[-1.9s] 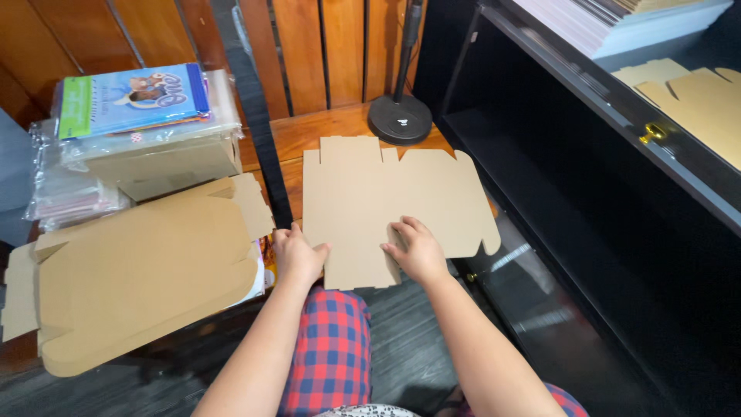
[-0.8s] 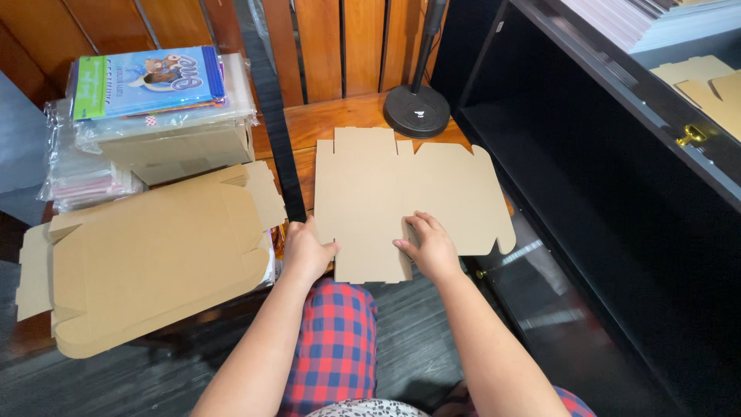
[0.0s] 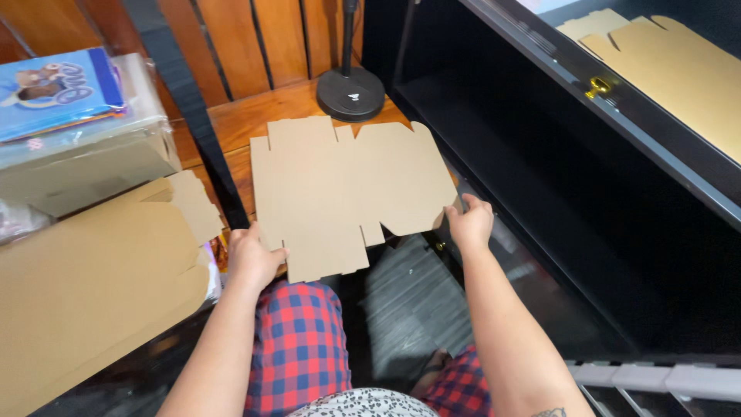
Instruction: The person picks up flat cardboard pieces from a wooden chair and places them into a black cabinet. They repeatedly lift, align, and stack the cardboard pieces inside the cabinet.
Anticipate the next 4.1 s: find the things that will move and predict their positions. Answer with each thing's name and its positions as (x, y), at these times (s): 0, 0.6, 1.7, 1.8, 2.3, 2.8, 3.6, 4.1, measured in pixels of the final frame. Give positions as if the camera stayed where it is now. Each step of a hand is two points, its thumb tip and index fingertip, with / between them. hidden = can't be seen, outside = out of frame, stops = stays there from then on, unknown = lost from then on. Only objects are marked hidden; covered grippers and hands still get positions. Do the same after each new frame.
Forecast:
flat brown die-cut cardboard box blank: (345, 191) (346, 190) (351, 186) (351, 185) (336, 188) (296, 178) (295, 192) (307, 191)
left hand: (287, 254)/(254, 225) (288, 254)/(254, 224) (285, 254)/(253, 225) (284, 255)/(253, 225) (280, 178)/(287, 176) (238, 179)/(226, 175) (229, 221)/(218, 198) (259, 202)/(248, 198)
right hand: (449, 208)/(463, 197) (449, 215)/(460, 204) (470, 184)/(467, 176) (468, 176)/(464, 168) (390, 179)/(383, 161) (358, 221)/(361, 213) (356, 219)/(355, 213) (375, 221)/(371, 205)

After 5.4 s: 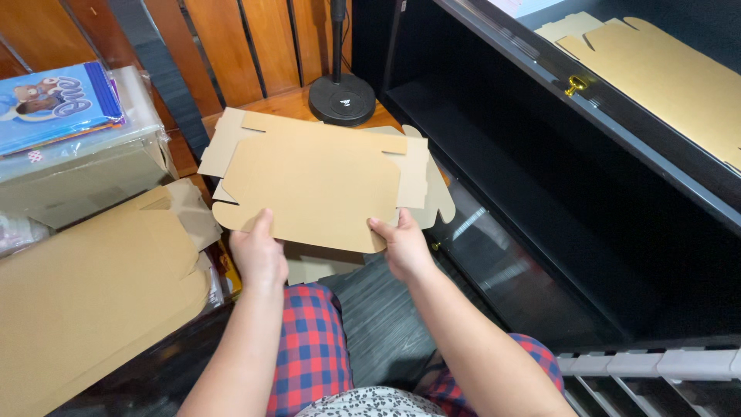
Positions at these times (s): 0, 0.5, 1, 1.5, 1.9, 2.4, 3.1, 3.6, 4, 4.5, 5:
flat brown die-cut cardboard box blank: (315, 180) (371, 172) (606, 145) outside (733, 75) (715, 79) (718, 80) (721, 81) (722, 81) (724, 78) (730, 81)
left hand: (270, 207)/(255, 202) (269, 218)/(258, 207) (478, 179)/(466, 150) (633, 87)/(588, 52) (626, 50)/(613, 25) (618, 73)/(607, 54) (615, 75)/(606, 52) (621, 78)/(607, 56) (621, 79)/(605, 58) (613, 76)/(606, 58) (610, 76)/(601, 59)
right hand: (369, 217)/(379, 208) (455, 221)/(458, 195) (703, 243)/(711, 209) outside outside outside outside outside outside outside outside

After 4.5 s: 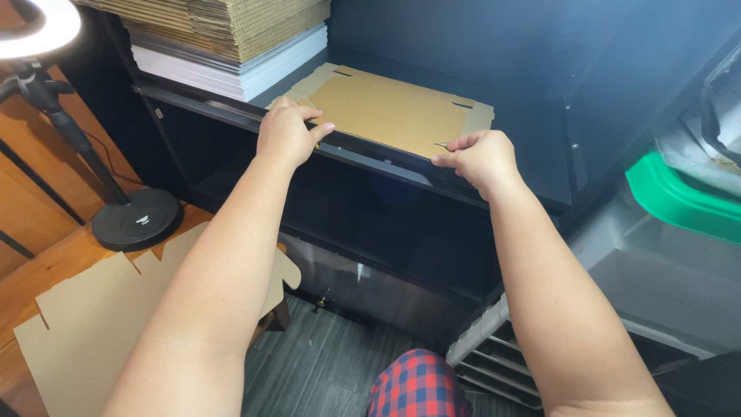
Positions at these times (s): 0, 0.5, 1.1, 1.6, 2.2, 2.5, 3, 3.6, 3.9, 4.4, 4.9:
flat brown die-cut cardboard box blank: (387, 109) (390, 110) (388, 110) (390, 109) (391, 110) (391, 109) (393, 112) (336, 122) stops
left hand: (328, 126)/(319, 115) (328, 127)/(317, 116) (316, 128)/(316, 122) (313, 113)/(313, 119) (301, 116)/(308, 115) (301, 118)/(310, 115) (302, 118)/(306, 100) (146, 303)/(128, 297) (83, 345)/(71, 339) (81, 362)/(62, 356) (79, 363)/(57, 360)
right hand: (437, 165)/(452, 151) (437, 168)/(451, 154) (435, 168)/(451, 154) (436, 167)/(450, 153) (435, 166)/(451, 154) (431, 162)/(451, 151) (433, 152)/(461, 140) (262, 315)/(267, 298) outside outside outside

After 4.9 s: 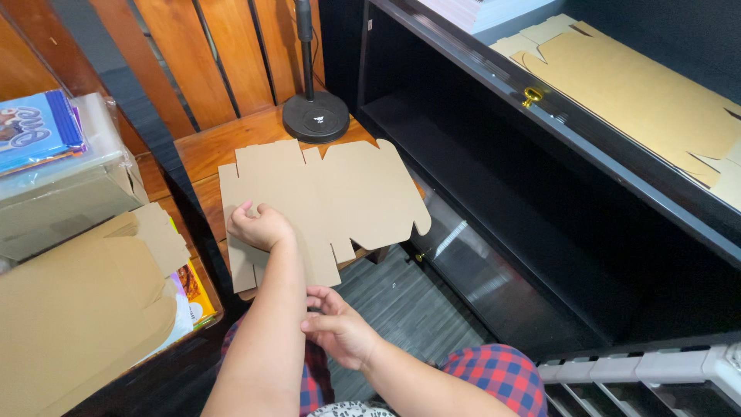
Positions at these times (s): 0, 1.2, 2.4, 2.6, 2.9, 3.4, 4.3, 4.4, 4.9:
flat brown die-cut cardboard box blank: (317, 208) (315, 209) (317, 207) (316, 205) (310, 205) (270, 204) (245, 224) (245, 225) (314, 184)
left hand: (259, 212)/(248, 203) (263, 252)/(223, 239) (262, 252)/(227, 238) (261, 253)/(229, 239) (260, 214)/(245, 211) (154, 195)/(187, 196) (235, 225)/(200, 222) (233, 225)/(200, 223) (224, 204)/(214, 207)
right hand: (305, 329)/(306, 291) (418, 224)/(428, 216) (443, 196)/(431, 193) (445, 187)/(424, 185) (420, 177)/(393, 171) (321, 204)/(310, 200) (321, 226)/(321, 224) (323, 227)/(322, 223) (357, 212)/(362, 202)

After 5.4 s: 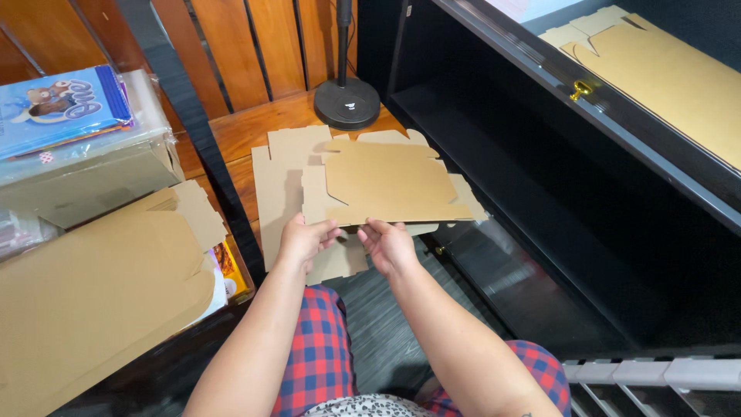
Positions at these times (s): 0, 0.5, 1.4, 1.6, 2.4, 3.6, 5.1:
flat brown die-cut cardboard box blank: (388, 183) (381, 190) (359, 174) (409, 156) (727, 117) (704, 94) (706, 91)
left hand: (337, 222)/(322, 216) (316, 224)/(307, 218) (251, 216)/(239, 203) (282, 198)/(269, 175) (597, 77)/(592, 36) (592, 58)/(592, 38) (587, 58)/(582, 48)
right hand: (368, 220)/(380, 215) (447, 214)/(454, 214) (463, 234)/(467, 210) (542, 232)/(544, 207) outside outside outside

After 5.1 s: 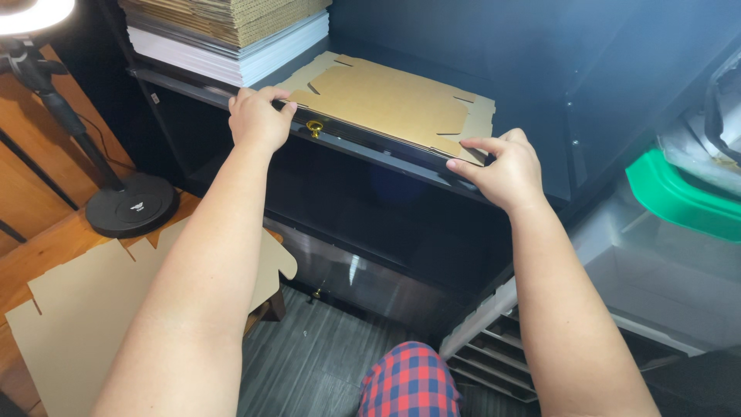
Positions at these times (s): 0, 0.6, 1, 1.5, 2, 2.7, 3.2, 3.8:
flat brown die-cut cardboard box blank: (389, 102) (369, 104) stops
flat brown die-cut cardboard box blank: (125, 295) (125, 295) (125, 295) (125, 295) (125, 295) (134, 323) (129, 325) (125, 328)
left hand: (291, 105)/(285, 97) (195, 251)/(185, 240) (81, 382)/(55, 375) (88, 410)/(36, 408) (92, 411)/(56, 398) stops
right hand: (452, 160)/(466, 143) (514, 134)/(516, 131) (402, 190)/(405, 189) (233, 311)/(228, 295) (218, 330)/(217, 305) (293, 276)/(304, 262) (290, 278)/(300, 263) (288, 273)/(297, 259)

